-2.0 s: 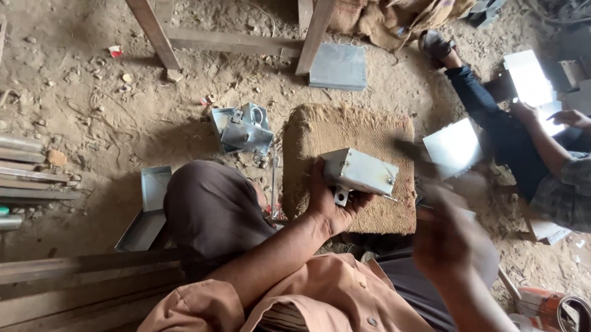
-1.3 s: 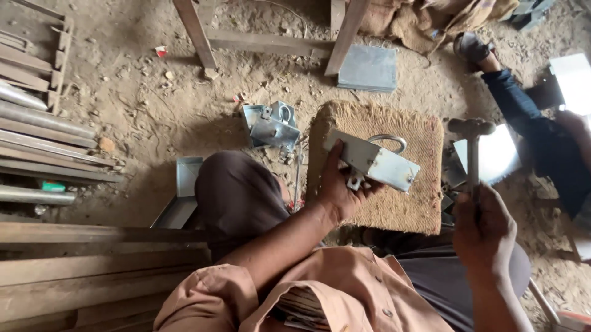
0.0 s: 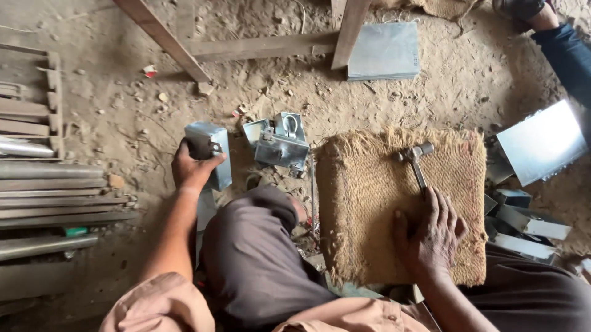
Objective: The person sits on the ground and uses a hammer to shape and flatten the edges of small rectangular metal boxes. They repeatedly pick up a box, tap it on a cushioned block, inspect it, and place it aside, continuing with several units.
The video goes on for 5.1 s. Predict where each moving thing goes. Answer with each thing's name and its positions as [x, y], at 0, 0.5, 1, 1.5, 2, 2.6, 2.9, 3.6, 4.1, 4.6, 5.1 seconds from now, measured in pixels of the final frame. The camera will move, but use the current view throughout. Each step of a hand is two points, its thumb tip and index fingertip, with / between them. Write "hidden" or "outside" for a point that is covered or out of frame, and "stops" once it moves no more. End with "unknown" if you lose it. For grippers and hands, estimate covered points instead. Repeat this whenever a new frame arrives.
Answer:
ball-peen hammer: [421, 180] [421, 180] [421, 180] [421, 180] [421, 180] [421, 180] [421, 180] [421, 180] [421, 180] [421, 180] [436, 192]
small metal box with ring handle: [209, 155] [215, 134] [207, 142] stops
small metal box with ring handle and latch tab: [534, 223] [534, 223] [534, 223] [534, 223] [534, 223] [534, 223] [522, 205] outside outside [380, 230] [365, 198]
left hand: [223, 153]/[197, 137] [224, 130]/[211, 130] [335, 200]/[329, 166] [460, 229]/[453, 191] [481, 269]/[490, 231] [501, 255]/[489, 225] [492, 250]/[481, 220] [473, 276]/[471, 226] [486, 323]/[507, 253] [360, 235]/[365, 202] [349, 215]/[339, 178]
right hand: [398, 215]/[432, 189] [404, 215]/[437, 190] [382, 205]/[415, 180] [465, 199]/[455, 191] outside [517, 217]/[522, 214] [494, 211]/[497, 209] outside [577, 310]/[558, 312] [448, 210]/[460, 197] [441, 208]/[450, 207]

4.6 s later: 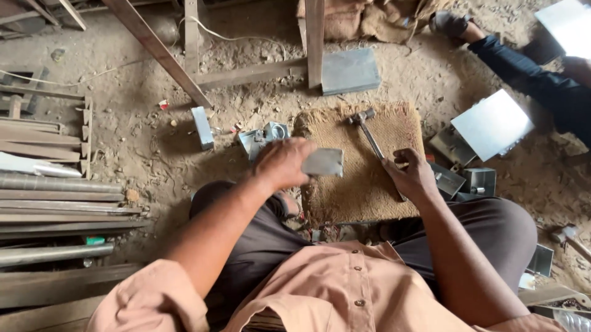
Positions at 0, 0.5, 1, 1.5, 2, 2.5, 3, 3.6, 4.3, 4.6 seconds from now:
ball-peen hammer: [376, 149] [381, 153] [404, 133] [339, 171] [331, 160] [320, 155] [363, 164] [326, 158] [452, 136] [451, 112]
small metal box with ring handle and latch tab: [316, 162] [307, 148] [338, 108] [358, 136] [357, 137] [361, 137] [360, 138] [359, 135] [352, 136] [352, 138]
left hand: [313, 182]/[312, 155] [305, 171]/[295, 146] [336, 141]/[320, 133] [354, 162]/[346, 141] [351, 163]/[348, 139] [354, 164]/[346, 145] [353, 169]/[342, 145] [350, 161]/[344, 143] [343, 157]/[335, 159] [349, 168]/[335, 160]
right hand: [384, 161]/[395, 153] [384, 165]/[393, 165] [408, 152]/[405, 154] [404, 198]/[404, 168] [399, 192]/[394, 165] [402, 186]/[394, 163] [414, 189]/[412, 161] [391, 186]/[389, 163] [447, 171]/[456, 142] [443, 159]/[446, 140]

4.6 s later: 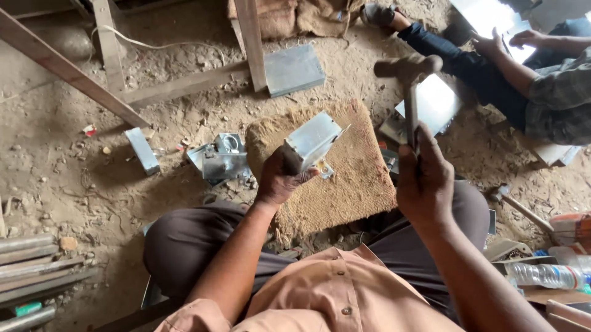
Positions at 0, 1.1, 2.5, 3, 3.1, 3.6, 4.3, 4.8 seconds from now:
ball-peen hammer: [412, 118] [395, 154] [315, 178] [313, 177] [326, 171] [305, 168] [334, 167] [338, 175]
small metal box with ring handle and latch tab: [311, 143] [267, 172] [253, 169] [254, 167] [255, 165] [254, 167] [234, 166] [255, 188]
left hand: [314, 174]/[298, 168] [254, 199]/[250, 168] [240, 193]/[236, 163] [239, 186]/[238, 160] [240, 188]/[238, 161] [242, 189]/[239, 160] [227, 197]/[216, 170] [235, 209]/[251, 177]
right hand: [402, 155]/[401, 136] [396, 180]/[392, 160] [329, 196]/[323, 172] [331, 199]/[323, 176] [339, 196]/[334, 173] [325, 184]/[318, 161] [340, 187]/[339, 175] [308, 221]/[286, 190]

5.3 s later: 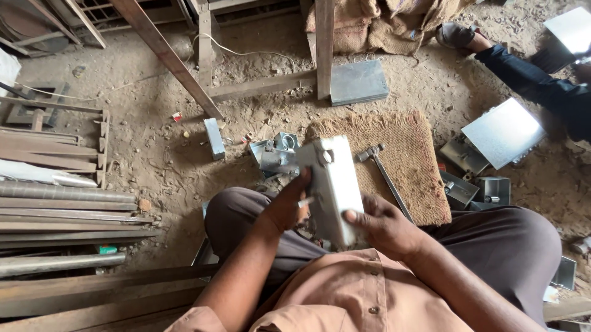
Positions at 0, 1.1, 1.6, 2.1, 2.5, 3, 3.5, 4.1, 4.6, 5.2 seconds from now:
ball-peen hammer: [389, 183] [389, 183] [387, 180] [389, 148] [377, 153] [390, 148] [384, 174] [377, 184] [382, 184] [386, 184]
small metal box with ring handle and latch tab: [331, 191] [292, 173] [292, 170] [296, 168] [295, 169] [297, 168] [302, 171] [320, 169] [340, 148] [335, 151]
left hand: [301, 171]/[321, 169] [261, 165]/[269, 158] [262, 163]/[269, 157] [268, 162]/[275, 161] [270, 162]/[276, 161] [270, 162]/[275, 162] [276, 166]/[279, 158] [314, 166]/[289, 126] [351, 169]/[328, 112] [329, 151]/[302, 116]
right hand: [350, 214]/[334, 202] [358, 190]/[353, 187] [390, 197]/[397, 190] [399, 182]/[394, 173] [392, 179]/[386, 165] [400, 180]/[398, 164] [394, 200]/[396, 188] [347, 199]/[364, 142] [340, 171]/[353, 143] [385, 199]/[396, 194]

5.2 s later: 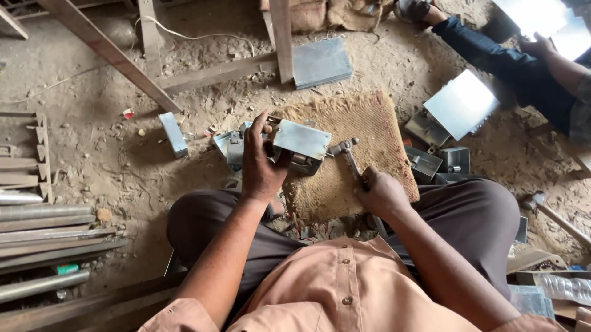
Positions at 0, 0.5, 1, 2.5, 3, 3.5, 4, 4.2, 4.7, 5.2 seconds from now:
ball-peen hammer: [356, 173] [377, 158] [368, 156] [357, 143] [349, 110] [362, 130] [401, 130] [392, 153] [366, 159] [366, 159]
small metal box with ring handle and latch tab: [301, 146] [299, 149] [300, 153] [311, 149] [316, 150] [317, 150] [317, 150] [314, 150] [215, 139] [240, 120]
left hand: [294, 147]/[261, 111] [284, 143]/[280, 137] [283, 147]/[283, 143] [292, 145]/[292, 146] [293, 145]/[293, 153] [294, 147]/[294, 153] [296, 147]/[296, 149] [291, 148]/[293, 149] [214, 151]/[224, 152] [233, 130]/[231, 132]
right hand: [356, 189]/[367, 183] [376, 184]/[374, 167] [382, 191]/[374, 158] [372, 174]/[364, 134] [350, 143]/[338, 111] [352, 155]/[342, 127] [397, 157]/[395, 136] [391, 169]/[393, 153] [352, 183]/[372, 159] [354, 179]/[372, 156]

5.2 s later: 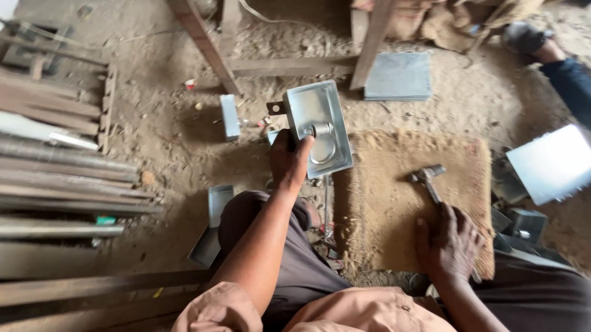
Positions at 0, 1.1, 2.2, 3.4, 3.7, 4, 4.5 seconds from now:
ball-peen hammer: [437, 201] [533, 226] outside [467, 211] [460, 212] [442, 215] [483, 212]
small metal box with ring handle and latch tab: [319, 128] [401, 192] [388, 191] [390, 194] [394, 187] [393, 180] [416, 222]
left hand: [309, 137]/[304, 137] [392, 191]/[376, 183] [373, 158]/[365, 140] [371, 161]/[360, 140] [387, 219]/[390, 159] [393, 194]/[381, 169] [377, 202]/[413, 214]
right hand: [419, 222]/[446, 202] [533, 234]/[510, 225] outside [455, 226]/[447, 233] [455, 224]/[457, 213] [429, 227]/[437, 209] [481, 257]/[428, 203]

